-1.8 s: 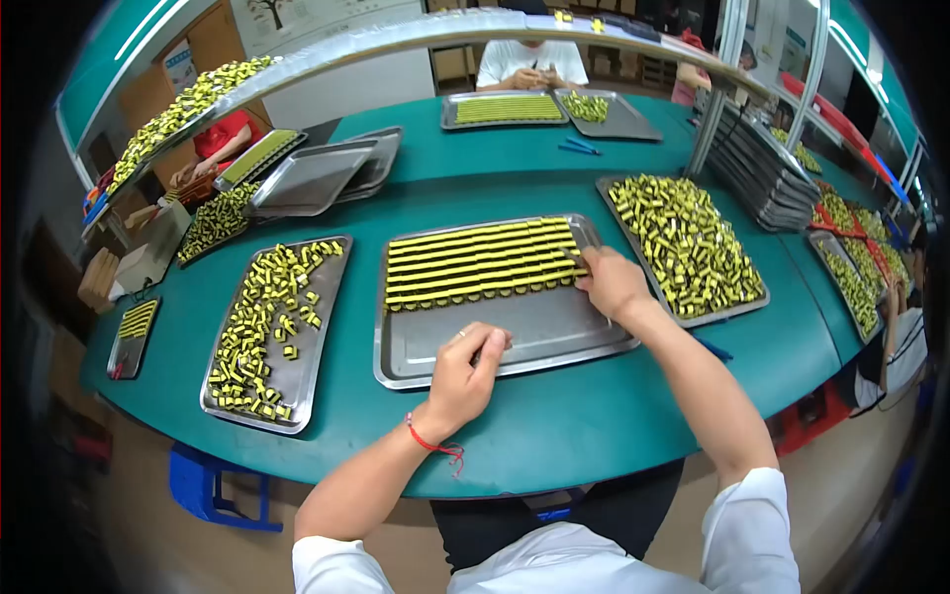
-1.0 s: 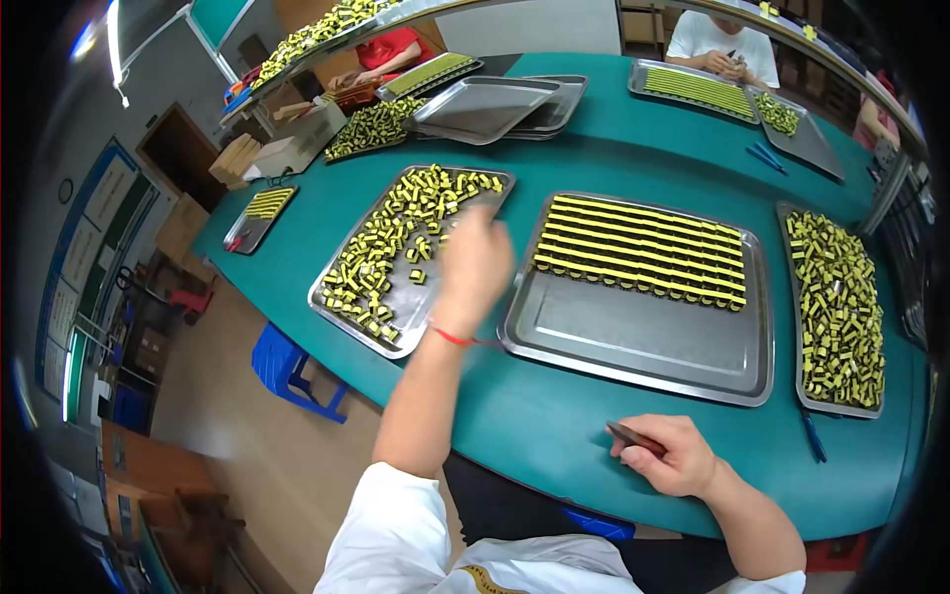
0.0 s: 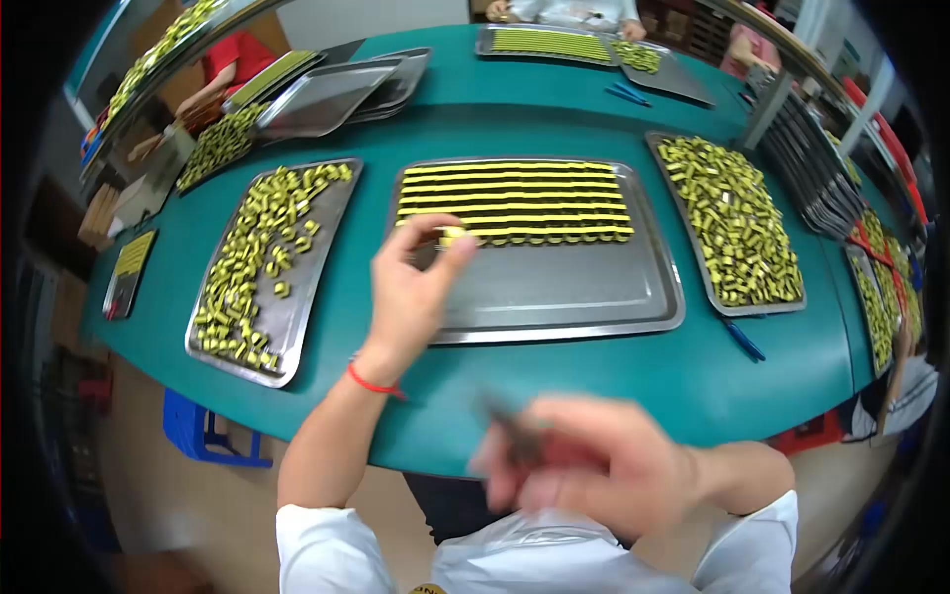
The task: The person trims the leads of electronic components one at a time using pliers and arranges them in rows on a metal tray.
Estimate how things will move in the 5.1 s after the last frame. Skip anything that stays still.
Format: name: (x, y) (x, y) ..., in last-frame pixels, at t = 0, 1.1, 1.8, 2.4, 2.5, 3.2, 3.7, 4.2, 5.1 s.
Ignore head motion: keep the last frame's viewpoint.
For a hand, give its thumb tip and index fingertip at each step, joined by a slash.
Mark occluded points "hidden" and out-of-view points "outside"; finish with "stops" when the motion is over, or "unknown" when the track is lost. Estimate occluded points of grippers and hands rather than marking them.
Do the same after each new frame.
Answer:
red-handled pliers: (531, 443) (560, 348) (560, 359) (559, 364) (558, 365) (556, 364) (554, 368) (551, 363) (560, 368)
dark square block: (425, 255) (492, 307) (499, 323) (489, 328) (489, 328) (496, 338) stops
yellow and black component: (456, 238) (523, 294) (527, 305) (526, 306) (526, 303) (531, 314) stops
left hand: (470, 243)/(458, 228) (536, 313)/(526, 277) (534, 318)/(534, 282) (519, 320)/(531, 282) (528, 320)/(538, 280) (524, 326)/(539, 293) (532, 325)/(541, 297) (521, 324)/(536, 292) (527, 328)/(530, 295)
right hand: (524, 492)/(483, 454) (578, 386)/(545, 369) (579, 397)/(543, 380) (580, 402)/(539, 386) (580, 403)/(539, 387) (573, 407)/(547, 391) (573, 406)/(547, 394) (567, 401)/(543, 386) (586, 411)/(552, 399)

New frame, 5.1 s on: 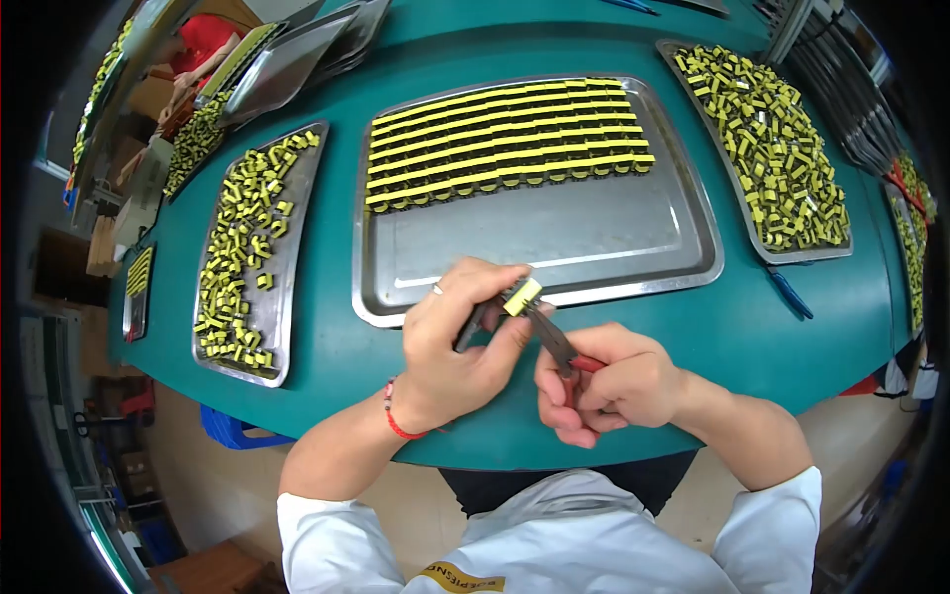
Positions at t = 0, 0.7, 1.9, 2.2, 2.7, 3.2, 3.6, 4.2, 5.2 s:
red-handled pliers: (564, 356) (598, 320) (581, 333) (570, 321) (585, 301) (575, 319) (574, 315) (598, 330) (550, 336)
dark square block: (471, 327) (485, 317) (499, 326) (506, 329) (488, 308) (501, 317) (515, 327) hidden hidden
yellow and black component: (521, 296) (527, 297) (524, 330) (520, 326) (524, 328) (527, 330) (533, 331) (540, 331) (500, 338)
left hand: (520, 306)/(517, 267) (536, 309)/(536, 284) (453, 287)/(563, 263) (492, 275)/(563, 255) (512, 286)/(516, 238) (540, 338)/(560, 254) (547, 342)/(543, 239) (469, 245)/(520, 238) (262, 258)/(261, 252)
right hand: (597, 412)/(554, 398) (548, 346)/(563, 303) (526, 359)/(531, 312) (520, 348)/(528, 301) (542, 314)/(538, 283) (528, 363)/(522, 308) (541, 342)/(527, 312) (531, 361)/(549, 316) (514, 350)/(508, 328)

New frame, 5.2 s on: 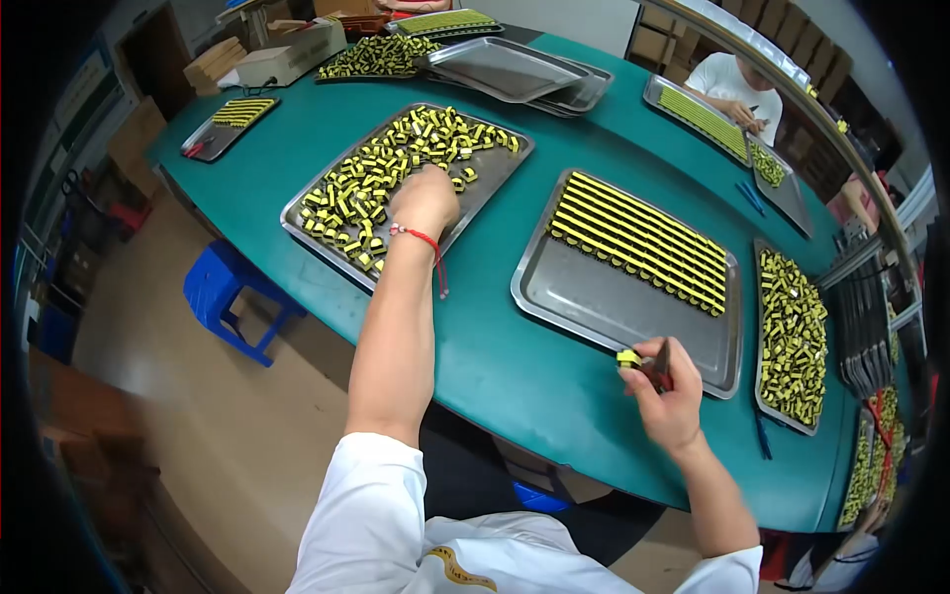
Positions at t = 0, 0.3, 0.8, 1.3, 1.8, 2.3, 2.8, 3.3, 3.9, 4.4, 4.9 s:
red-handled pliers: (661, 368) (588, 266) (545, 232) (652, 341) (669, 372) (671, 372) (663, 386) (657, 386) (647, 388) stops
dark square block: hidden hidden hidden hidden (627, 322) (641, 310) (648, 340) (645, 345) (629, 345) (630, 346) (625, 330)
yellow and black component: (628, 358) (569, 271) (569, 260) (569, 250) (569, 242) stops
yellow and black component: hidden hidden hidden (588, 206) (654, 326) (665, 315) (665, 327) (663, 337) (652, 337) (654, 340) (649, 326)
left hand: (438, 196)/(432, 190) (436, 211)/(438, 202) (454, 192)/(457, 186) (586, 181)/(599, 197) (656, 341)/(663, 308) (666, 315)/(670, 299) (657, 315)/(683, 319) (662, 325)/(677, 335) (641, 342)/(670, 326) (639, 342)/(673, 325) (647, 336)/(661, 316)
right hand: (630, 370)/(640, 353) (574, 285)/(592, 279) (554, 243)/(560, 243) (636, 372)/(627, 337) (660, 413)/(650, 376) (668, 417)/(656, 386) (669, 429)/(648, 400) (661, 432)/(646, 405) (646, 423)/(636, 402) (649, 429)/(639, 408) (645, 430)/(629, 408)

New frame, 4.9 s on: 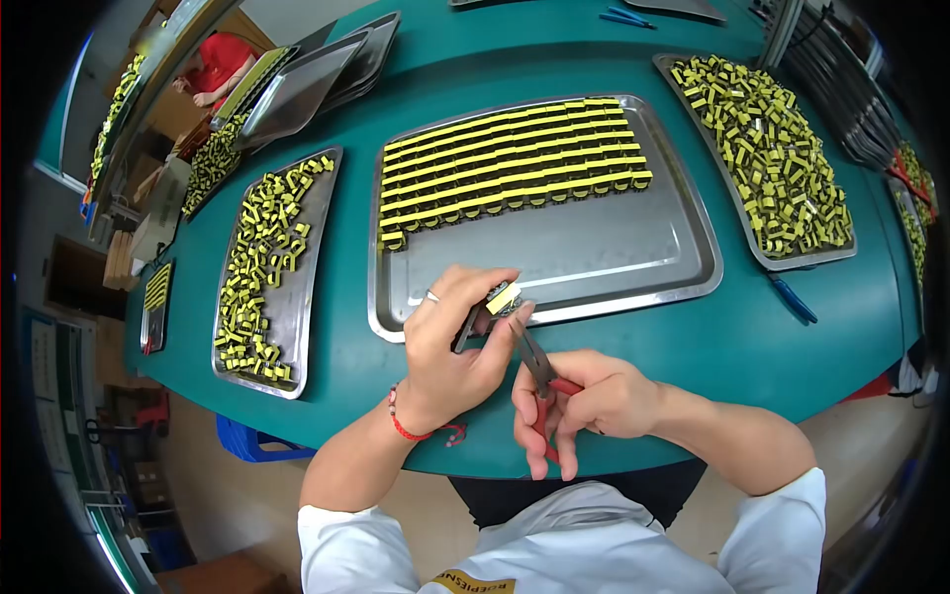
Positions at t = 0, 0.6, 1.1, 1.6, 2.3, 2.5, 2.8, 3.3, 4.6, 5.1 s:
red-handled pliers: (545, 383) (553, 373) (585, 334) (623, 310) (553, 365) (556, 366) (573, 329) (605, 334) (597, 307) (594, 308)
dark square block: (468, 328) (484, 349) (494, 335) (474, 317) (474, 328) (476, 326) (480, 319) (483, 316) (506, 330) (495, 321)
yellow and black component: (503, 298) (522, 317) (529, 317) (506, 287) (510, 298) (510, 298) (513, 293) (541, 326) (514, 323) (519, 330)
left hand: (513, 309)/(510, 278) (520, 320)/(534, 290) (543, 326)/(540, 301) (526, 303)/(516, 267) (522, 307)/(515, 270) (523, 307)/(520, 272) (526, 307)/(523, 277) (449, 263)/(524, 256) (490, 268)/(548, 263) (521, 302)/(523, 257)
right hand: (569, 433)/(527, 419) (578, 423)/(543, 414) (539, 349)/(559, 311) (600, 334)/(582, 296) (576, 415)/(536, 402) (581, 414)/(542, 399) (549, 372)/(544, 349) (536, 350)/(550, 302) (555, 317)/(546, 292) (555, 322)/(544, 301)

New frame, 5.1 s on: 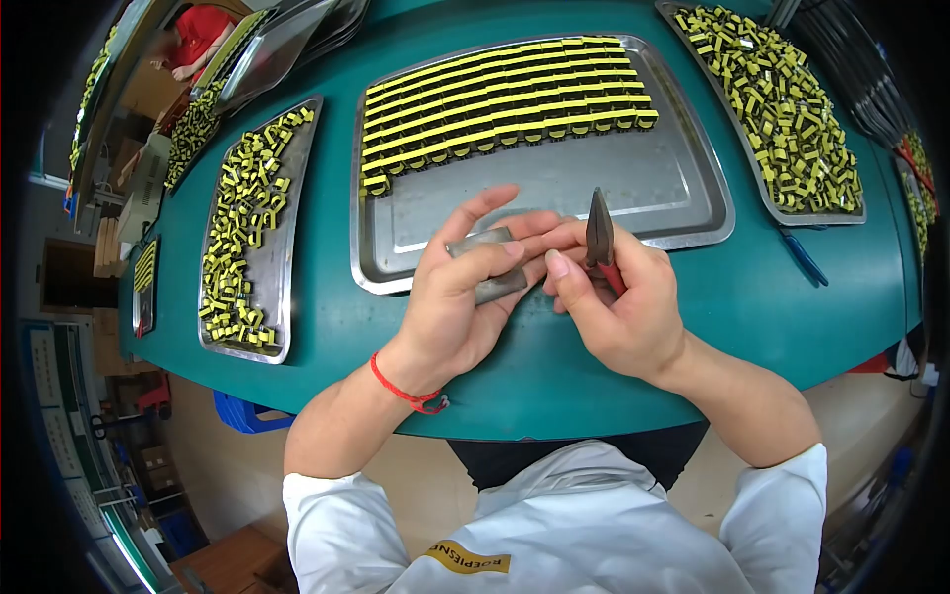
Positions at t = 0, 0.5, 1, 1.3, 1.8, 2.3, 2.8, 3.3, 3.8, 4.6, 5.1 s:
red-handled pliers: (601, 249) (592, 275) (586, 276) (586, 284) (606, 303) (623, 339) (588, 287) (557, 328) (562, 326) (569, 321) (573, 327)
dark square block: (488, 266) (508, 290) (509, 284) (502, 299) (427, 241) (462, 284) (445, 250) (454, 283) (453, 279) (451, 273) (454, 282)
yellow and black component: (516, 275) (522, 283) (523, 286) (523, 287) (552, 283) (560, 279) (491, 222) (508, 243) (515, 250) (510, 249) (517, 266)
left hand: (518, 241)/(518, 195) (542, 287)/(552, 194) (556, 302)/(525, 177) (535, 288)/(560, 211) (453, 198)/(491, 197) (533, 285)/(548, 252) (505, 241)/(484, 200) (508, 260)/(512, 206) (510, 268)/(519, 205) (527, 267)/(514, 211) (524, 294)/(517, 228)
right hand: (558, 265)/(545, 241) (534, 316)/(528, 266) (539, 303)/(524, 266) (525, 307)/(529, 276) (538, 309)/(562, 265) (550, 302)/(574, 283) (596, 348)/(553, 312) (582, 390)/(537, 371) (591, 393)/(542, 366) (596, 383)/(539, 358) (597, 389)/(541, 367)

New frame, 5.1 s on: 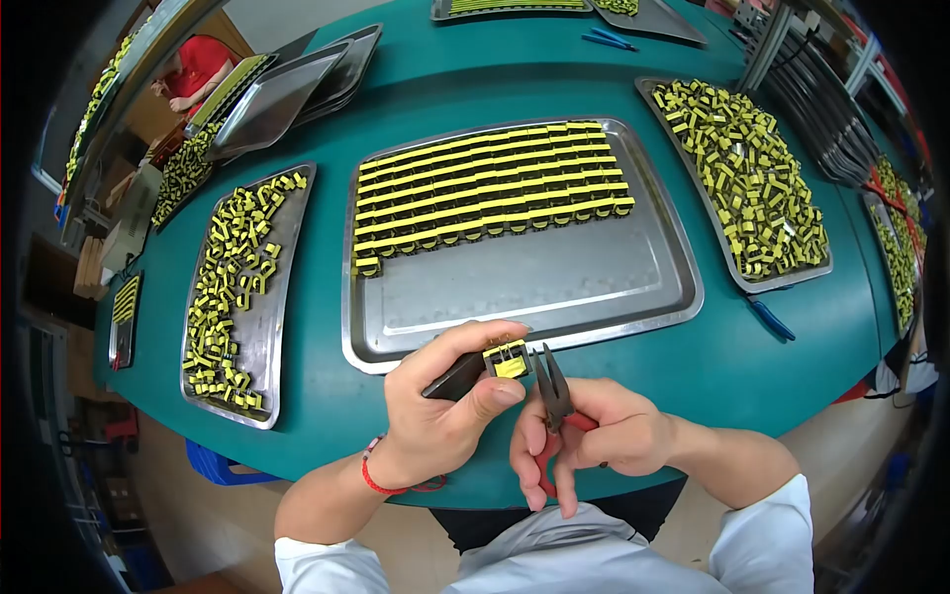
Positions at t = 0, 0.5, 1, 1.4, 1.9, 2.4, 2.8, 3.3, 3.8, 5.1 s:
red-handled pliers: (557, 411) (607, 399) (577, 433) (584, 350) (420, 278) (381, 253) (369, 251) (479, 409) (604, 320) (544, 408)
dark square block: (454, 377) (467, 387) (476, 387) hidden hidden hidden hidden hidden hidden (461, 360)
yellow and black component: (508, 361) (523, 375) (533, 374) (536, 334) (417, 290) (397, 268) (380, 261) (388, 263) stops
yellow and black component: hidden hidden hidden hidden hidden hidden hidden hidden (487, 285) (503, 330)
left hand: (519, 391)/(507, 326) (537, 420)/(527, 342) (558, 413)/(549, 349) (340, 228)/(341, 230) (336, 237)/(327, 255) (365, 261)/(337, 271) (361, 264)/(339, 272) (252, 293)/(249, 290) (469, 301)/(485, 302) (511, 347)/(500, 303)
right hand: (579, 462)/(530, 447) (541, 404)/(567, 372) (553, 389)/(548, 372) (533, 355)/(539, 328) (411, 309)/(438, 295) (391, 286)/(407, 264) (378, 273)/(388, 255) (482, 432)/(483, 411) (559, 368)/(554, 317) (572, 458)/(525, 443)

